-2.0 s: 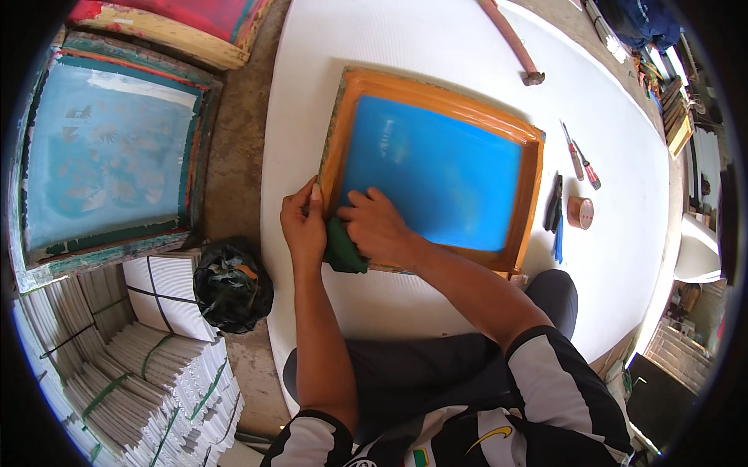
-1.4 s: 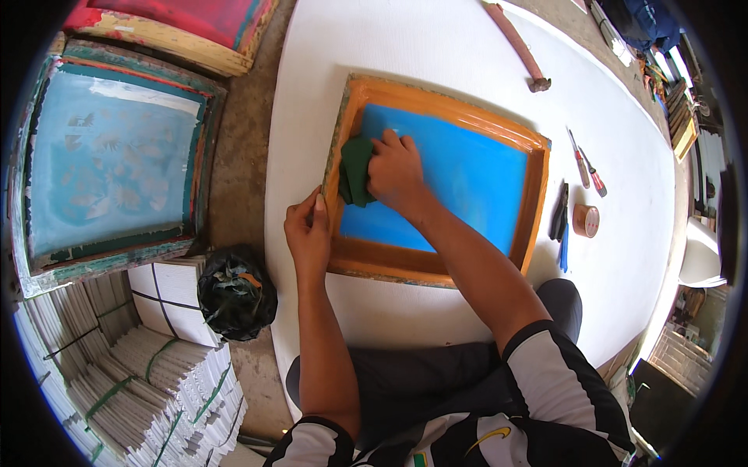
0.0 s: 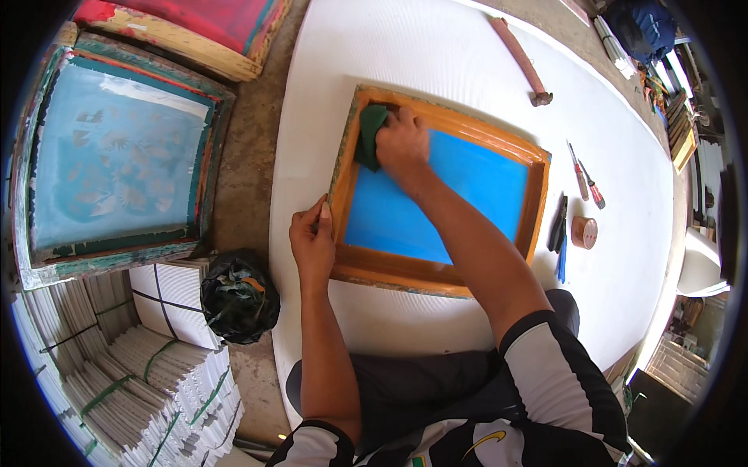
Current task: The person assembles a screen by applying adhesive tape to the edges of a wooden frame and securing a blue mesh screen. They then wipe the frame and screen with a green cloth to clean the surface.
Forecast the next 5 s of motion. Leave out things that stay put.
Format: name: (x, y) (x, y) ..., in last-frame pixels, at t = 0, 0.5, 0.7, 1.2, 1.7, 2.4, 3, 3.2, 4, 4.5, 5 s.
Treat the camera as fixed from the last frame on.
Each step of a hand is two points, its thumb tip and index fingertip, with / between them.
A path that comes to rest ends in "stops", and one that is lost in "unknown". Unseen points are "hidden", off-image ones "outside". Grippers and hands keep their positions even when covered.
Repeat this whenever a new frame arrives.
wooden screen frame with blue mesh and brown tape: (444, 189) (435, 193) (438, 193) (440, 197) (440, 198) (440, 198) (438, 203) (441, 206) (446, 208) (446, 206) (446, 200)
green cloth: (369, 135) (419, 146) (477, 165) (499, 198) (480, 255) (348, 220) (483, 286) (468, 285) (345, 260) (351, 259) (445, 286)
right hand: (386, 136)/(386, 132) (443, 147)/(443, 129) (500, 167)/(503, 154) (515, 211)/(515, 212) (495, 275)/(497, 276) (347, 261)/(352, 259) (502, 293)/(505, 289) (495, 295)/(496, 291) (360, 276)/(358, 273) (366, 275)/(362, 270) (464, 300)/(458, 296)

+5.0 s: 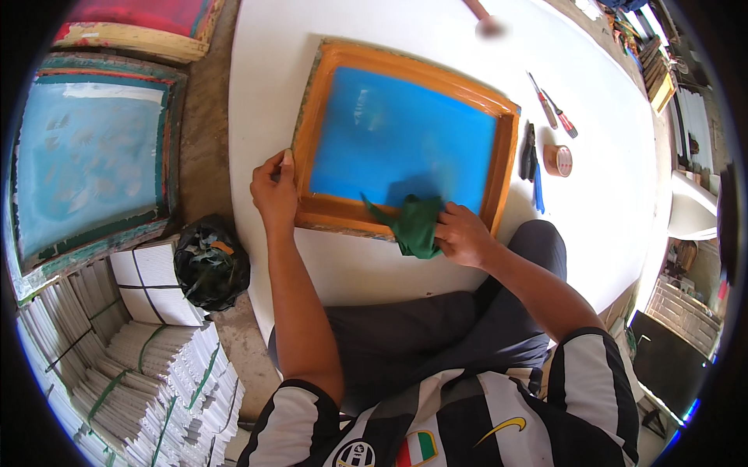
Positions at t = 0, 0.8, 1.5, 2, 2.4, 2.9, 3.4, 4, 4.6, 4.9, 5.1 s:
green cloth: (417, 225) (419, 229) (446, 235) (415, 229) (304, 232) (290, 194) (294, 147) (294, 132) (313, 95) (314, 69) (317, 68)
left hand: (288, 156)/(286, 154) (287, 156)/(284, 155) (286, 156)/(282, 155) (275, 154)/(283, 151) (256, 158)/(283, 152) (254, 160)/(284, 158) (264, 160)/(288, 161) (296, 162)/(292, 161) (297, 162)/(293, 159) stops
right hand: (440, 238)/(432, 234) (422, 235)/(428, 228) (455, 242)/(458, 240) (418, 237)/(417, 234) (307, 214)/(304, 211) (299, 178)/(306, 178) (308, 131)/(317, 133) (310, 115)/(320, 119) (324, 77)/(331, 84) (330, 53)/(334, 60) (328, 56)/(334, 67)

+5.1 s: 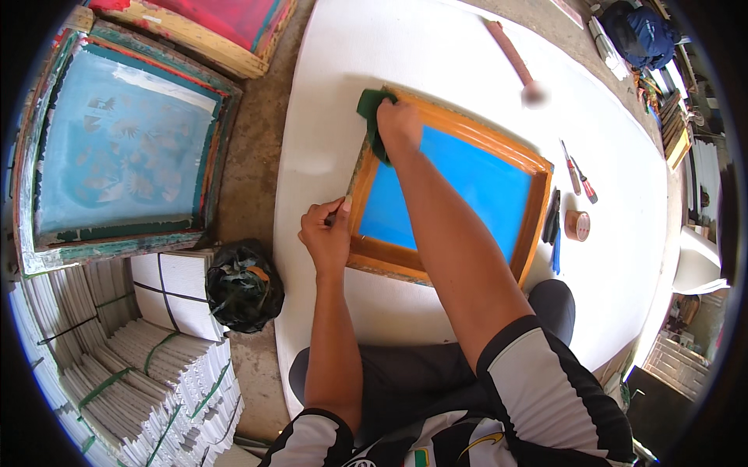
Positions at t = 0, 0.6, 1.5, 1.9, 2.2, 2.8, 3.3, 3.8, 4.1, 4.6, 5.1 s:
green cloth: (372, 112) (380, 108) (452, 139) (495, 157) (496, 160) (499, 157) (484, 149) (433, 126) (399, 103) (367, 125) (351, 167)
left hand: (348, 202)/(342, 198) (349, 202)/(341, 199) (342, 202)/(337, 199) (340, 202)/(336, 199) (342, 200)/(337, 200) (337, 200)/(331, 202) (342, 199)/(336, 199) (343, 202)/(340, 200) (345, 202)/(342, 201) (338, 198)/(339, 200) (332, 196)/(338, 200)
right hand: (385, 103)/(388, 113) (393, 91)/(396, 105) (480, 122)/(482, 141) (527, 145)/(521, 163) (523, 150)/(523, 167) (525, 147)/(520, 162) (516, 138)/(513, 152) (462, 112)/(459, 129) (403, 93)/(409, 113) (367, 130)/(377, 147) (353, 170)/(368, 190)

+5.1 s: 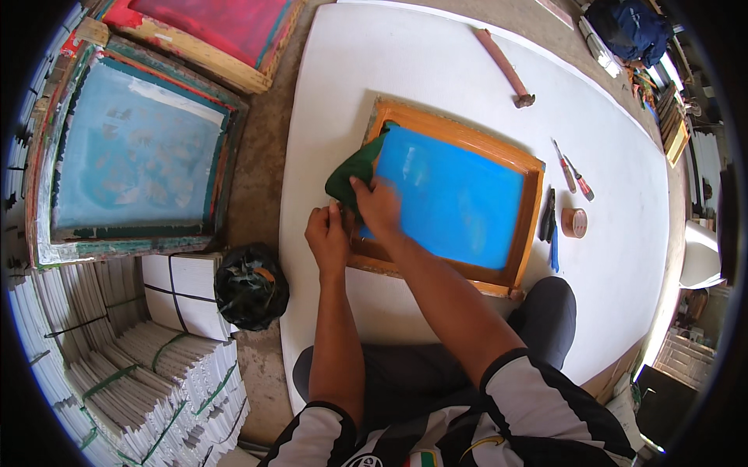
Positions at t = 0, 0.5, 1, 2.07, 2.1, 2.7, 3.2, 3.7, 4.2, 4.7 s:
green cloth: (351, 175) (348, 201) (470, 254) (471, 253) (471, 252) (481, 211) (488, 185) (488, 183) (490, 220) (485, 218)
left hand: (333, 203)/(339, 207) (299, 206)/(327, 203) (347, 201)/(328, 198) (349, 209)/(330, 196) (349, 209)/(330, 196) (348, 214)/(331, 197) (349, 215)/(333, 199) (351, 214)/(334, 199) stops
right hand: (352, 178)/(367, 197) (337, 234)/(352, 233) (493, 262)/(497, 253) (502, 264)/(509, 270) (503, 262)/(509, 267) (519, 217)/(517, 222) (524, 185)/(523, 189) (526, 188)/(528, 189) (511, 256)/(513, 265) (511, 248)/(517, 247)

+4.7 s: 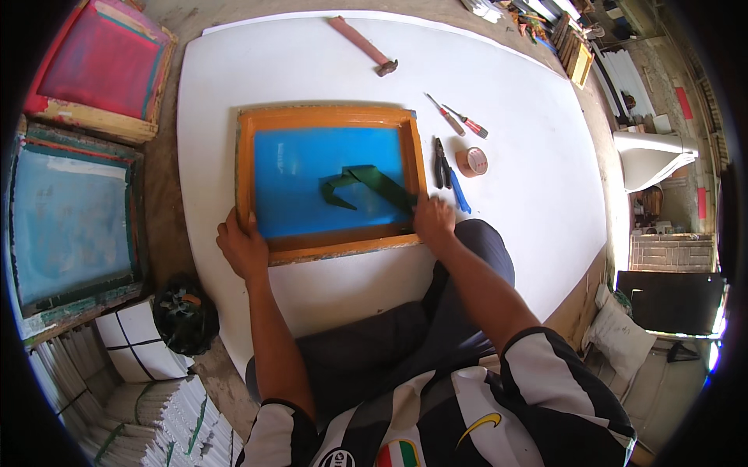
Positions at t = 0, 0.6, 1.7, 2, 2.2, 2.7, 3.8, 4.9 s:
wooden screen frame with blue mesh and brown tape: (331, 181) (332, 183) (326, 187) (338, 181) (335, 182) (368, 135) (376, 261) (346, 187)
green cloth: (380, 187) (372, 203) (480, 206) (493, 212) stops
left hand: (251, 218)/(234, 209) (253, 217)/(235, 208) (310, 264)/(277, 245) (314, 264)/(282, 241) (311, 267)/(282, 242) (317, 258)/(285, 237) (127, 253)/(117, 194) (234, 247)/(237, 220)
right hand: (417, 207)/(423, 204) (401, 239)/(400, 237) (469, 180)/(480, 169) (398, 207)/(414, 196) (404, 201)/(415, 193) (455, 107)/(455, 93) (493, 206)/(499, 158) (451, 147)/(431, 130)

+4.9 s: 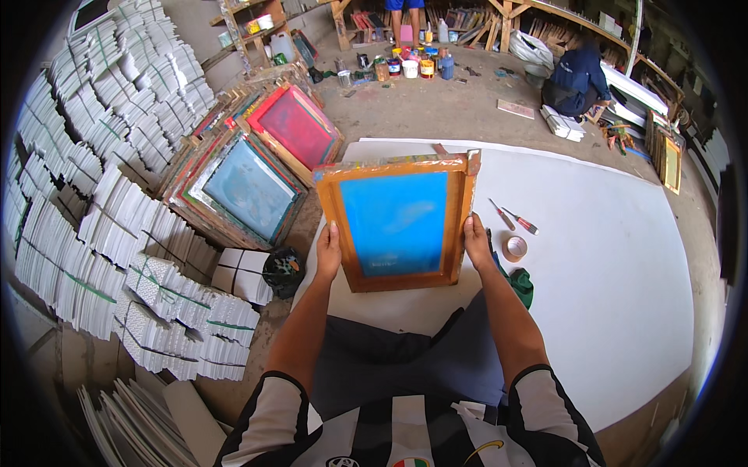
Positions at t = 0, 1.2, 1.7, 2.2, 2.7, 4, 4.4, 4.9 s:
wooden screen frame with blue mesh and brown tape: (396, 224) (404, 237) (325, 200) (179, 293) (199, 343) (209, 343) stops
left hand: (331, 223)/(340, 223) (316, 195)/(331, 214) (232, 220)/(241, 214) (143, 355)/(155, 353) (188, 397)/(193, 391) (203, 399)/(203, 394) (208, 400)/(208, 402) (209, 383)/(198, 391)
right hand: (469, 216)/(465, 210) (496, 202)/(477, 217) (420, 183)/(420, 168) (241, 247)/(246, 241) (231, 299)/(231, 291) (235, 305)/(238, 295) (238, 309)/(242, 295) (257, 304)/(261, 298)

